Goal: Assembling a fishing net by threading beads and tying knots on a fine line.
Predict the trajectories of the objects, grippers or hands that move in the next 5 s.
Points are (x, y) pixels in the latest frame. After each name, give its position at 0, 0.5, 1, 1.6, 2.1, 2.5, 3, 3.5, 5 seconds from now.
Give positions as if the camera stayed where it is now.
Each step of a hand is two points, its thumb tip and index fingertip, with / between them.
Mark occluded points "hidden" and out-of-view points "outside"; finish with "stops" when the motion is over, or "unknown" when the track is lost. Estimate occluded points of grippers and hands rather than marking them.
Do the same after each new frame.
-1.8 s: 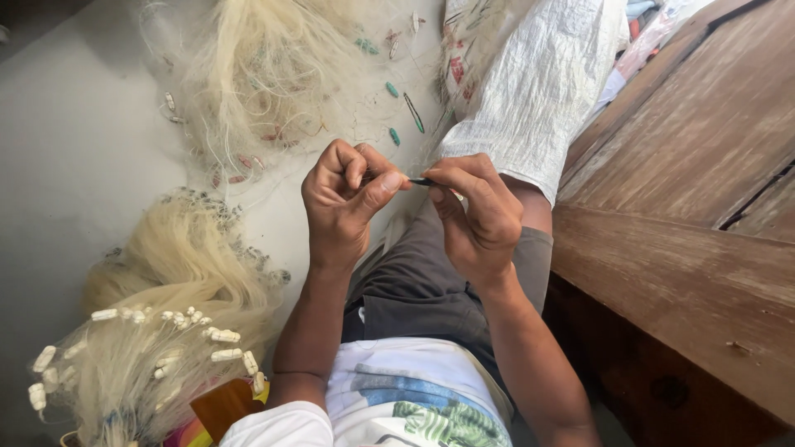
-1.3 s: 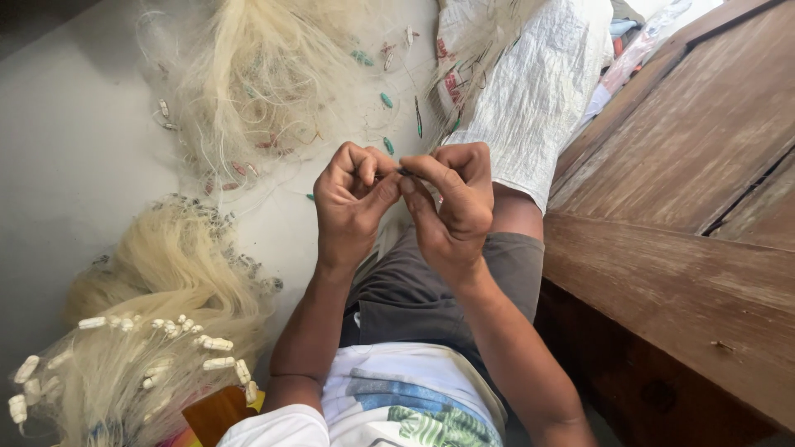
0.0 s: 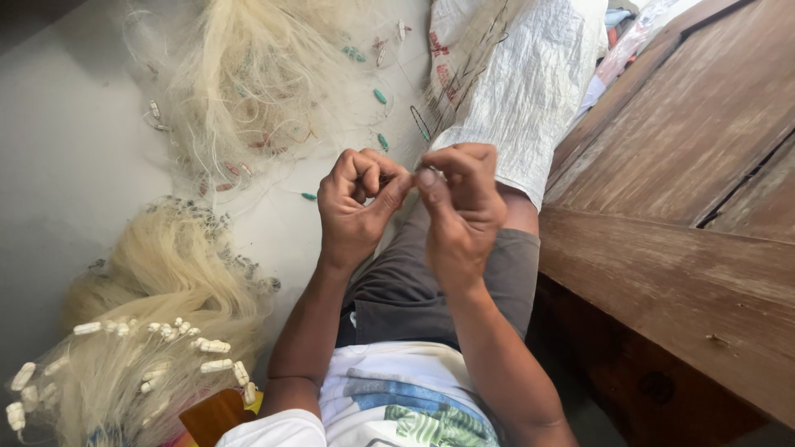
black netting needle: (429, 170) (464, 177) (437, 205) (448, 193) (457, 184) (459, 210) (454, 202) (465, 204) (468, 226)
fine nylon fishing net with line: (414, 175) (409, 178) (406, 181) (404, 177) (405, 178) (402, 178) (398, 173) (403, 161) (410, 189)
left hand: (406, 174)/(369, 194) (396, 171)/(364, 187) (396, 176)/(364, 186) (394, 174)/(359, 184) (393, 172)/(360, 185) (391, 175)/(358, 187) (392, 167)/(357, 180) (390, 155)/(355, 155) (366, 182)/(342, 188)
right hand: (424, 171)/(427, 155) (466, 182)/(465, 170) (412, 195)/(413, 193) (426, 170)/(416, 167) (433, 166)/(431, 170) (423, 200)/(423, 202) (416, 187)/(420, 182) (429, 184)/(428, 181) (434, 204)/(428, 203)

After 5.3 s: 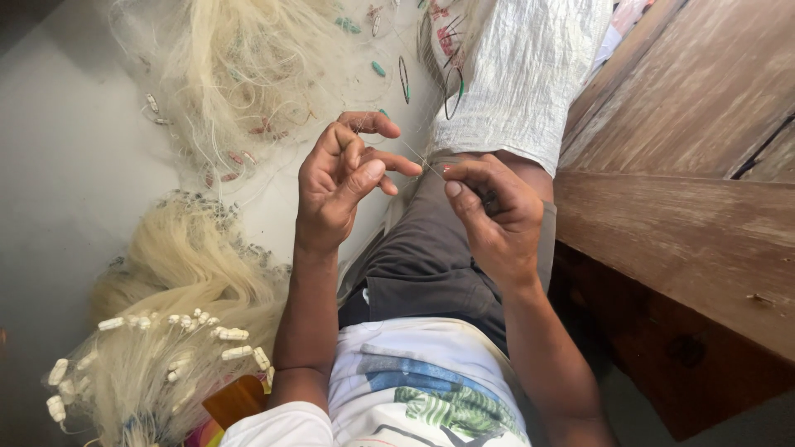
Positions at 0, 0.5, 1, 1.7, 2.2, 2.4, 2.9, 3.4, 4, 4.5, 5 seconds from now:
black netting needle: (487, 199) (510, 210) (673, 244) (494, 245) (469, 210) (475, 211) hidden hidden hidden (504, 246) (506, 227)
fine nylon fishing net with line: (419, 159) (414, 152) (425, 148) (460, 152) (446, 143) (445, 146) (436, 154) (439, 174) (492, 162) (446, 135) (453, 142)
left hand: (375, 162)/(352, 172) (393, 144)/(355, 167) (385, 146)/(355, 161) (429, 157)/(403, 168) (413, 156)/(391, 162) (406, 158)/(387, 164) (386, 159)/(373, 158) (385, 187)/(370, 179) (441, 181)/(430, 177) (392, 148)/(388, 146) (400, 157)/(391, 152)
right hand: (449, 180)/(444, 179) (461, 203)/(459, 185) (577, 299)/(576, 267) (456, 232)/(456, 209) (462, 222)/(463, 204) (473, 223)/(474, 206) (477, 223)/(473, 212) (417, 190)/(435, 145) (507, 276)/(503, 256) (464, 246)/(465, 222) (480, 244)/(482, 221)

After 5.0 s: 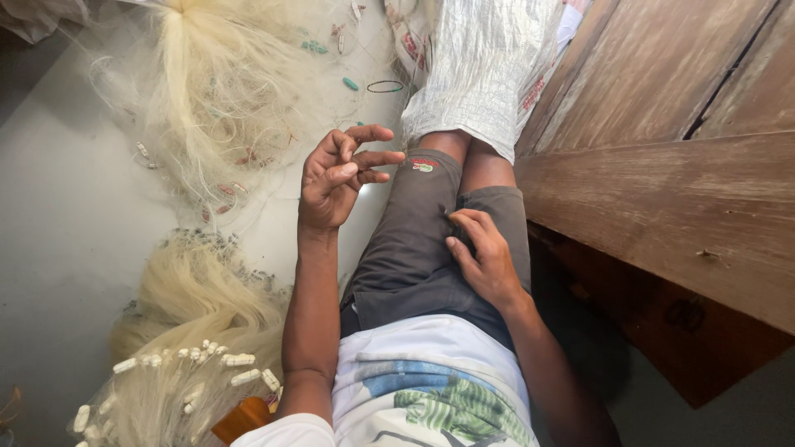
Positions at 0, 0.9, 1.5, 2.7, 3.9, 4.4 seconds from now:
black netting needle: (448, 219) (446, 179) stops
black-handled scissors: (686, 314) (690, 321) (687, 324) (404, 198) (401, 189) (407, 192)
left hand: (353, 167)/(345, 163) (367, 167)/(357, 166) (360, 174)/(354, 174) (368, 176)/(363, 172) stops
right hand: (451, 238)/(450, 216) (681, 321)/(711, 320) (681, 320)/(704, 340) (413, 218)/(395, 193) (408, 203)/(394, 184) (417, 207)/(399, 191)

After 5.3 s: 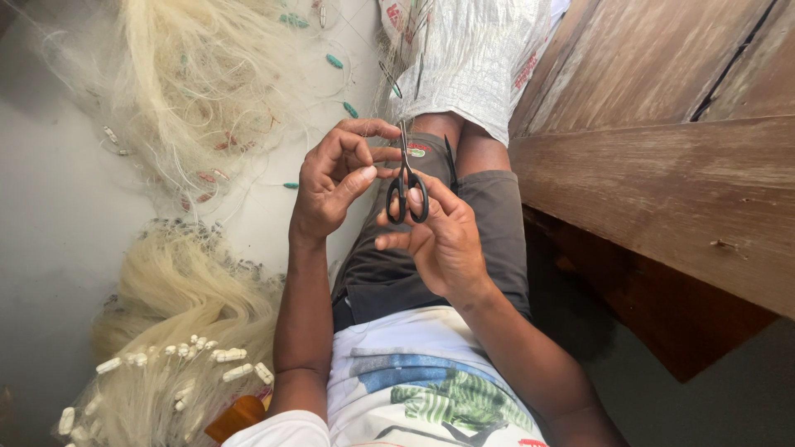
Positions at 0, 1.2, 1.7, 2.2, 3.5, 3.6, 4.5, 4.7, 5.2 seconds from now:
black-handled scissors: (406, 180) (450, 241) (432, 246) (406, 223) (404, 200) (404, 200) (407, 209) (406, 205) (401, 202)
fine nylon fishing net with line: (402, 138) (379, 140) (380, 143) stops
left hand: (371, 166)/(366, 167) (359, 143)/(330, 151) (355, 138)/(330, 148) (362, 139)/(335, 149) (367, 151)/(351, 161) (365, 153)/(350, 162) (360, 156)/(342, 163) (359, 156)/(343, 163) (363, 157)/(347, 167)
right hand: (412, 192)/(396, 174) (443, 266)/(446, 229) (431, 275)/(423, 239) (409, 243)/(397, 216) (411, 217)/(398, 198) (412, 215)/(401, 196) (416, 224)/(404, 205) (415, 222)/(404, 202) (411, 220)/(398, 202)

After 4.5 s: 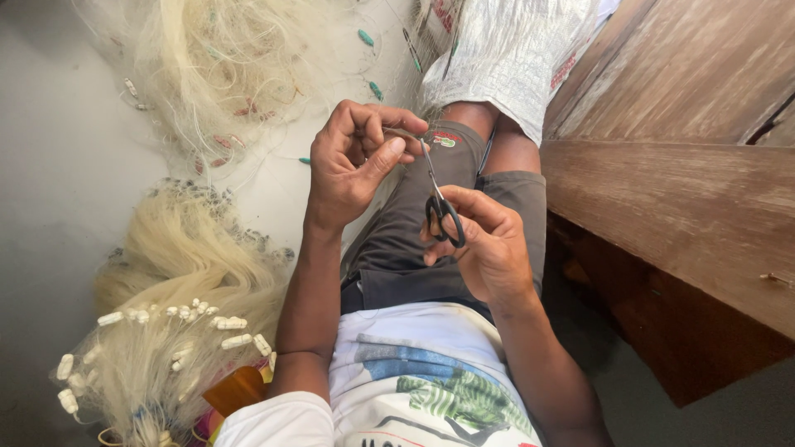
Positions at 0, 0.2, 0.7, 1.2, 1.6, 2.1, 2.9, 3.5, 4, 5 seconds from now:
black-handled scissors: (439, 200) (434, 195) (418, 191) (426, 182) (421, 180) (419, 180) (455, 165) hidden hidden (523, 248)
fine nylon fishing net with line: (426, 135) (426, 134) (426, 134) (427, 131) (426, 131) (428, 133) (424, 139) (422, 145) (421, 147) (410, 134)
left hand: (401, 139)/(381, 144) (400, 139)/(382, 144) (404, 141)/(386, 149) (405, 140)/(387, 148) (404, 138)/(386, 146) (408, 141)/(390, 149) (404, 139)/(387, 143) (406, 146)/(389, 148) (405, 147)/(387, 149) (396, 132)/(366, 127)
right hand: (446, 217)/(435, 195) (446, 215)/(436, 193) (442, 212)/(429, 192) (442, 210)/(431, 192) (442, 210)/(432, 192) (441, 208)/(431, 189) (455, 205)/(475, 171) (442, 194)/(461, 163) (442, 194)/(459, 163) (520, 268)/(551, 250)

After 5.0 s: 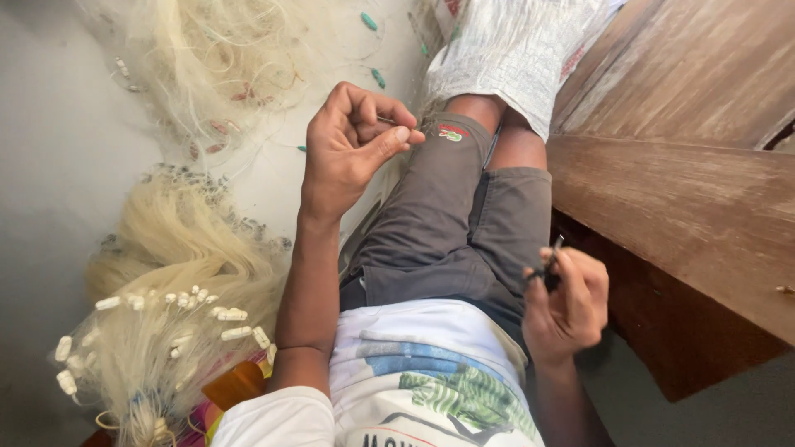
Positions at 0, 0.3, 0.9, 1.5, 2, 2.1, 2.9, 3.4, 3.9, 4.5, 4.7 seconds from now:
black netting needle: (488, 159) (488, 159) (488, 159) hidden hidden hidden (531, 144) (521, 159) stops
black-handled scissors: (549, 264) (639, 319) (706, 329) (740, 388) hidden hidden hidden hidden hidden hidden hidden
fine nylon fishing net with line: (420, 130) (424, 129) (390, 134) (388, 138) (387, 132) (386, 128) (376, 87) (417, 78) (425, 70) (383, 64) (376, 60)
left hand: (405, 128)/(375, 123) (408, 127)/(366, 126) (379, 126)/(343, 125) (362, 132)/(330, 133) (373, 122)/(336, 123) (375, 119)/(335, 122) (376, 97)/(337, 96) (419, 80)/(368, 90) (427, 81)/(370, 68) (388, 75)/(338, 76) (370, 70)/(327, 80)
right hand: (527, 270)/(560, 252) (622, 322)/(645, 316) (702, 309)/(711, 307) (485, 133)/(496, 129) (492, 133)/(505, 137) (499, 128)/(512, 131) (538, 123)/(541, 118) (530, 139)/(534, 134) (533, 139)/(537, 133) stops

